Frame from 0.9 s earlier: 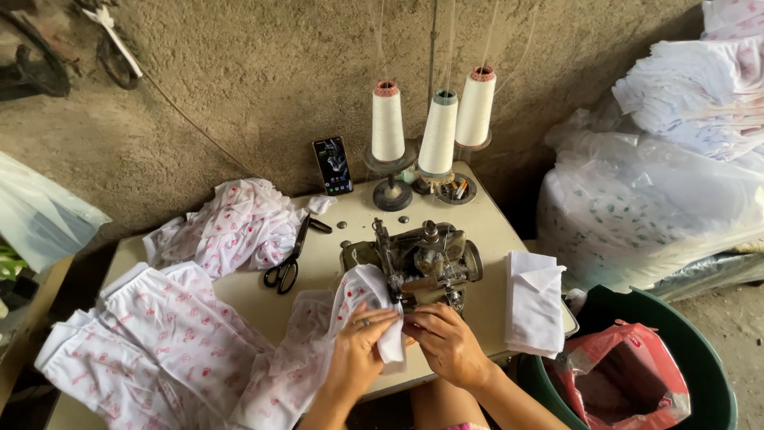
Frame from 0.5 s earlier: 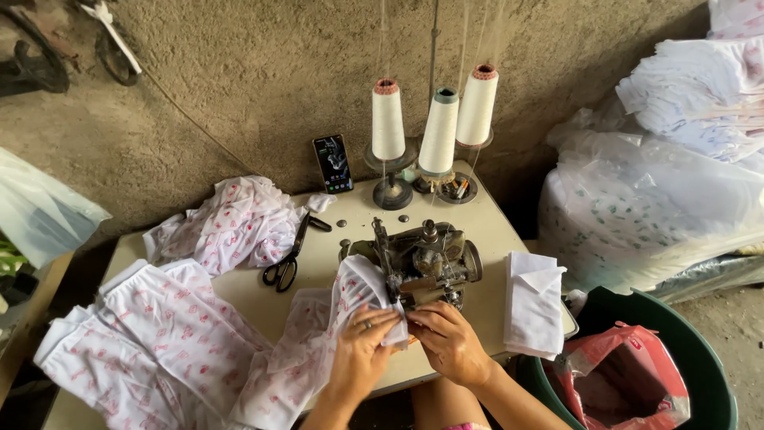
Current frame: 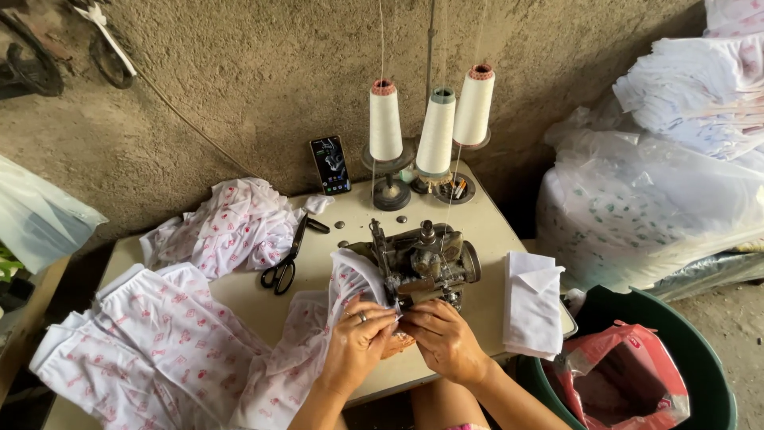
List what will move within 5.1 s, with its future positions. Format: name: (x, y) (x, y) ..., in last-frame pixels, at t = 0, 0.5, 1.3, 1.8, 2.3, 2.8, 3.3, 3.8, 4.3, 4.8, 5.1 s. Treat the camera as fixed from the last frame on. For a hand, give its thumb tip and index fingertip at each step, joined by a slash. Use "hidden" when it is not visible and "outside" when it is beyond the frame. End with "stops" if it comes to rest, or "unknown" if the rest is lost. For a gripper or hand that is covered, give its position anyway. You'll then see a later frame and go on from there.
white garment with pink print: (310, 342) (305, 343) (365, 377) (410, 412) (408, 428) (419, 413) outside outside (346, 426) (335, 417) (347, 403)
left hand: (396, 328)/(398, 318) (390, 310)/(389, 313) (412, 374)/(386, 346) (396, 417)/(376, 407) (355, 408)/(356, 376) (326, 395)/(328, 382) (404, 404)/(431, 359) (377, 373)/(372, 369) (345, 365)/(346, 362) (330, 358)/(329, 356) (332, 340)/(332, 335)
right hand: (410, 328)/(398, 325) (424, 385)/(414, 347) (415, 323)/(413, 328) (455, 420)/(443, 402) (454, 356)/(439, 353) (429, 361)/(430, 360) (411, 367)/(403, 373) (377, 429)/(392, 412) outside/(373, 412) (367, 405)/(371, 403) (379, 415)/(388, 414)

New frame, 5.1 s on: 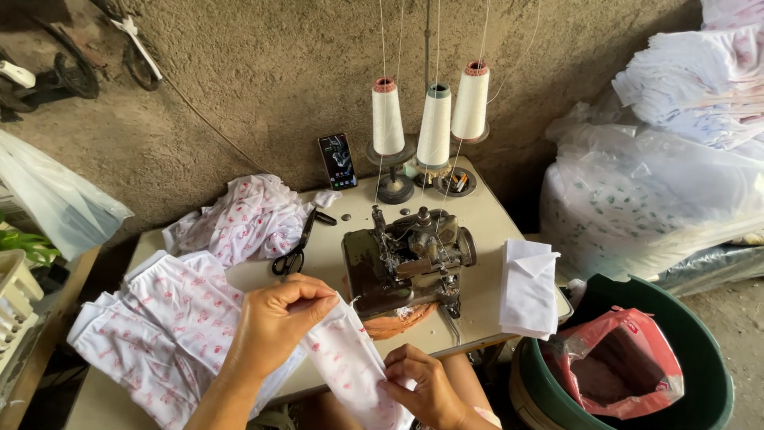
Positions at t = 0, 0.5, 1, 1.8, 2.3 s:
white garment with pink print: (349, 365) (371, 357) (397, 362) (400, 358) (389, 356)
left hand: (334, 304)/(334, 300) (348, 281)/(347, 280) (390, 316)/(385, 284) (401, 301)/(395, 278) (399, 305)/(395, 284)
right hand: (380, 382)/(388, 381) (407, 393)/(415, 388) (415, 414)/(415, 411) (421, 395)/(420, 391) (407, 364)/(408, 363)

